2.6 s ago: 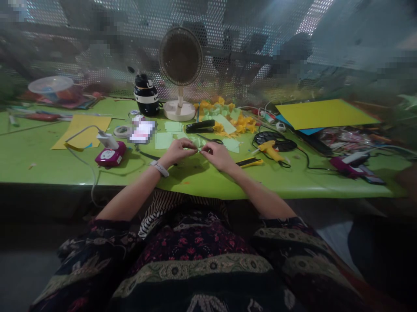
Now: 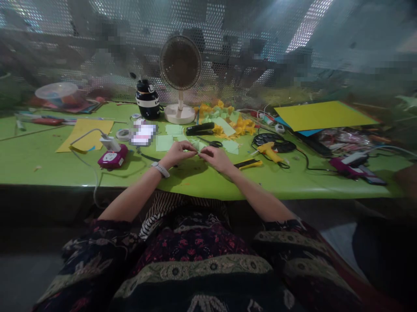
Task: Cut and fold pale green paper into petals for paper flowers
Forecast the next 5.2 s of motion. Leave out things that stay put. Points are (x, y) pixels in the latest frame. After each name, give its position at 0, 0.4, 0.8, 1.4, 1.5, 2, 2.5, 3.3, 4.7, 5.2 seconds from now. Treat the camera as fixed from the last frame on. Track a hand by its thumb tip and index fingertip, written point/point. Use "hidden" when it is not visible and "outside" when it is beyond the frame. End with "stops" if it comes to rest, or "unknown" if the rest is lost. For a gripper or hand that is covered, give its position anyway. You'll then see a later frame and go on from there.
right hand: (198, 155)/(199, 155) (199, 154)/(200, 156) (200, 147)/(202, 151) (203, 148)/(203, 150) stops

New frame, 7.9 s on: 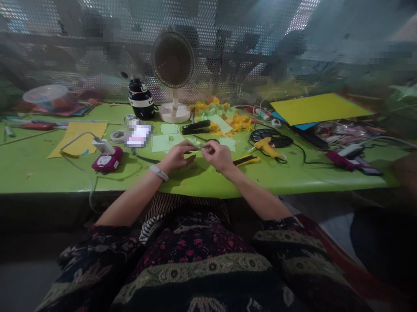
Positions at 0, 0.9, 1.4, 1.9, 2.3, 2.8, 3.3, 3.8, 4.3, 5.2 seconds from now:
small folded pale green paper petal: (199, 148) (200, 146) (202, 147) (197, 146) (197, 144) (196, 146) (224, 121) (216, 115) hidden hidden
left hand: (195, 156)/(199, 152) (194, 151)/(195, 149) (190, 146)/(188, 140) (194, 144)/(190, 145) (194, 146)/(190, 144) (194, 144)/(188, 149) (196, 145)/(193, 148) (202, 158)/(203, 160) (191, 142)/(190, 143) (169, 132)/(163, 126)
right hand: (201, 149)/(203, 149) (205, 147)/(203, 148) (205, 147)/(203, 148) (201, 149)/(200, 149) (203, 147)/(202, 147) (202, 150)/(201, 151) (223, 120)/(223, 122) (216, 118)/(217, 119) (215, 123)/(214, 126) (219, 147)/(220, 145)

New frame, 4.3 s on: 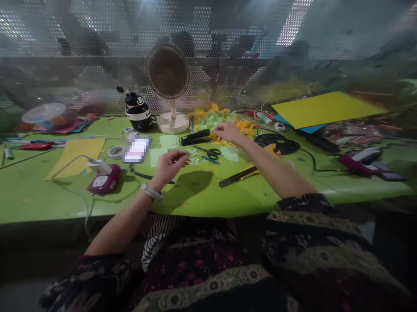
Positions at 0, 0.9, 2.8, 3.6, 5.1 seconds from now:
pale green paper square: (172, 153) (167, 154) (171, 153) (203, 147) (198, 151)
left hand: (190, 157)/(188, 157) (167, 144)/(161, 137) (164, 142)/(164, 145) (195, 148)/(195, 148) (200, 154)/(197, 153)
right hand: (214, 132)/(213, 135) (221, 157)/(221, 154) (220, 158)/(220, 155) (208, 151)/(202, 140) (206, 151)/(210, 152)

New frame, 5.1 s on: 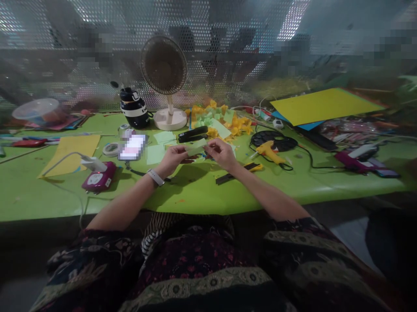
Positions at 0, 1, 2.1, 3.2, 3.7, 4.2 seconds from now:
pale green paper square: (195, 148) (197, 151) (196, 150) (199, 150) (196, 146) (202, 142)
left hand: (197, 152)/(195, 151) (199, 153)/(197, 153) (200, 154)/(195, 148) (198, 157)/(193, 145) (192, 152)/(188, 143) (187, 145)/(186, 141)
right hand: (203, 148)/(207, 149) (203, 148)/(208, 151) (197, 156)/(203, 157) (198, 158)/(202, 156) (208, 145)/(212, 150) (204, 145)/(213, 149)

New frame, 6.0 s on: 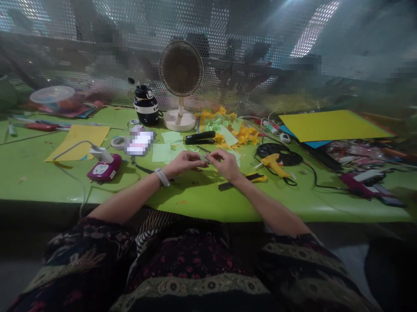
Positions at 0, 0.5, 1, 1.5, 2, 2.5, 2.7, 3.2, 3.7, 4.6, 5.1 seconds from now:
pale green paper square: (204, 159) (203, 160) (206, 162) (203, 162) (204, 161) (203, 161) (203, 160) (190, 143) (192, 146) (199, 153) (200, 160)
black-handled scissors: (205, 150) (205, 150) (205, 150) (205, 150) (205, 150) (205, 150) (205, 150) (205, 150) (212, 156) (208, 144) (211, 147)
left hand: (207, 164)/(206, 163) (207, 163)/(205, 165) (207, 166)/(201, 168) (208, 166)/(201, 171) (206, 160)/(198, 165) (208, 161)/(199, 164) (206, 160)/(197, 161) (194, 141)/(187, 145) (196, 147)/(188, 146) (202, 151)/(195, 155) (207, 161)/(202, 163)
right hand: (205, 156)/(209, 160) (203, 157)/(208, 160) (204, 156)/(212, 165) (202, 158)/(209, 167) (203, 163)/(206, 168) (202, 164)/(206, 168) (204, 160)/(209, 164) (222, 153)/(222, 151) (215, 161)/(218, 157) (204, 146)/(213, 138) (202, 153)/(218, 129)

